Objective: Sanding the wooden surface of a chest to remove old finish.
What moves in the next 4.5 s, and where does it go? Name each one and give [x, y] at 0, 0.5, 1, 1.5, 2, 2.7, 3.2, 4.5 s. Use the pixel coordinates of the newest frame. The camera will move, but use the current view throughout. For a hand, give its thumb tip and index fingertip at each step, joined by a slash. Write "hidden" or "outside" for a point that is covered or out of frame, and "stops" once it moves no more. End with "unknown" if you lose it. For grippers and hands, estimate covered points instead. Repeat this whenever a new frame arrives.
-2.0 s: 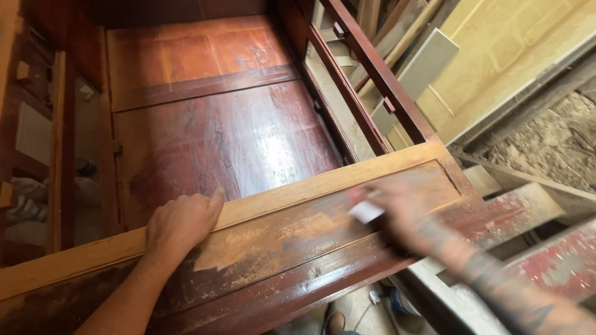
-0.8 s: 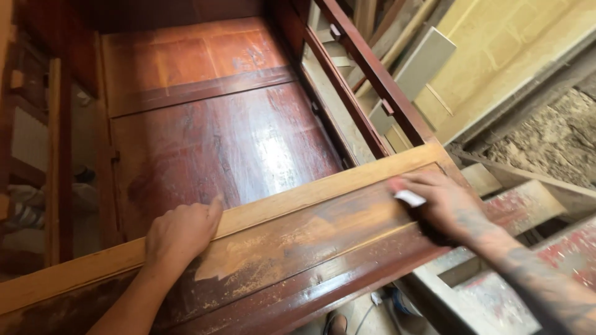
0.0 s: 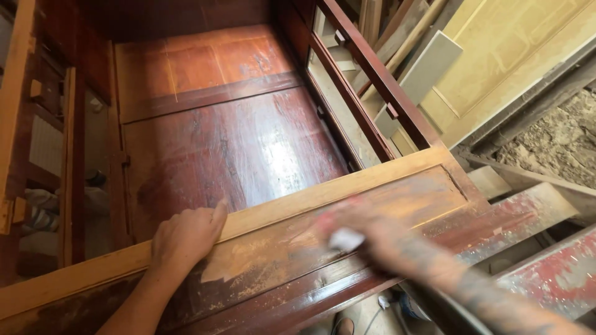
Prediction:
folded reddish sandpaper: [339, 232] [357, 213] [389, 201] [410, 189] [404, 198] [365, 222] [412, 198] [397, 201]
right hand: [363, 243]/[322, 228] [365, 218]/[347, 197] [395, 219]/[366, 201] [423, 211]/[386, 195] [417, 221]/[393, 202] [377, 231]/[355, 212] [410, 225]/[387, 202] [405, 223]/[375, 199]

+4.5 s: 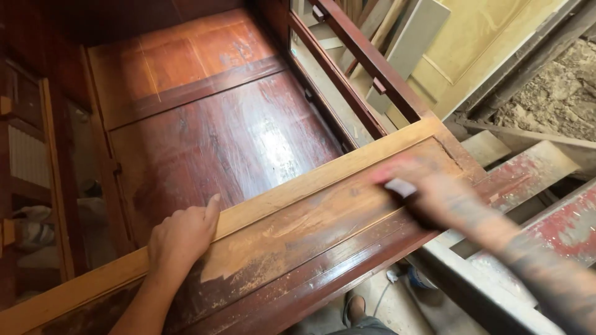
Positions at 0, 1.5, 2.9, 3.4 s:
folded reddish sandpaper: [392, 180] [358, 202] [360, 191] [336, 201]
right hand: [402, 201]/[369, 180] [357, 192]/[340, 198] [369, 195]/[351, 177] [338, 201]/[325, 199]

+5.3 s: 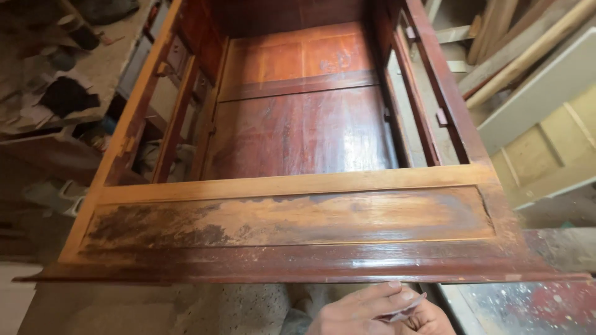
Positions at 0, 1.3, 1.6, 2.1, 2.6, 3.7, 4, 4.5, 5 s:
folded reddish sandpaper: [400, 313] [374, 209] [302, 200] [276, 205] [315, 206] [451, 200] [391, 201] [429, 198] [456, 197]
left hand: [391, 327]/[414, 318] [363, 225]/[381, 224] [305, 218]/[319, 212] [284, 223]/[295, 222] [314, 224]/[328, 217] [441, 220]/[451, 218] [391, 220]/[402, 220] [422, 223]/[435, 216] [445, 222]/[452, 218]
right hand: [377, 324]/[375, 304] [573, 248]/[557, 255] [589, 260]/[575, 267] [595, 264]/[570, 275] outside/[572, 272] [577, 256]/[557, 258] [579, 253]/[559, 257] [576, 253]/[552, 261] [577, 250]/[552, 258]

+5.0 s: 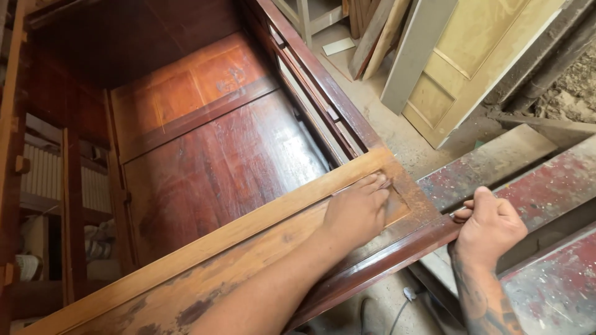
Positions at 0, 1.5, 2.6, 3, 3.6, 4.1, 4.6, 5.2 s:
folded reddish sandpaper: [374, 183] [375, 182] outside [360, 171] [376, 175] [392, 183] [401, 198] [393, 189]
left hand: [374, 212]/[379, 204] [378, 212]/[383, 207] outside/[87, 325] [378, 210]/[379, 193] [294, 275]/[317, 307] [292, 268]/[320, 297] [288, 263]/[318, 291] [287, 267]/[318, 287]
right hand: [482, 190]/[468, 205] [485, 179]/[478, 198] unknown

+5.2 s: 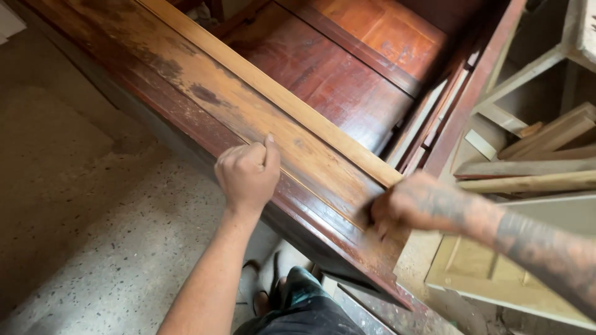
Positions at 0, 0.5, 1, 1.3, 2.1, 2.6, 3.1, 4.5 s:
folded reddish sandpaper: [374, 214] [349, 200] [382, 221] [360, 204] [379, 217] [339, 199] [326, 187] [326, 181]
right hand: [381, 232]/[386, 216] [347, 212]/[356, 205] [369, 222]/[375, 221] [350, 219]/[363, 211] [350, 216]/[358, 215] [335, 208]/[343, 200] [322, 197]/[333, 188] [331, 194]/[332, 189]

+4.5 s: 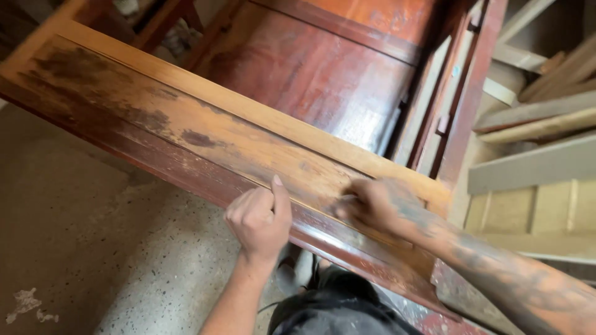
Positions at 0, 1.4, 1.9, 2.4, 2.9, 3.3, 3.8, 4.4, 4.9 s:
folded reddish sandpaper: [346, 202] [379, 228] [373, 227] [367, 239] [347, 232] [358, 246] [333, 228] [297, 204] [290, 198]
right hand: [355, 215]/[353, 208] [354, 229]/[370, 224] [383, 239]/[386, 234] [362, 253]/[381, 249] [348, 252]/[371, 247] [361, 261]/[376, 255] [334, 238]/[344, 234] [308, 220]/[317, 217] [303, 215]/[308, 214]

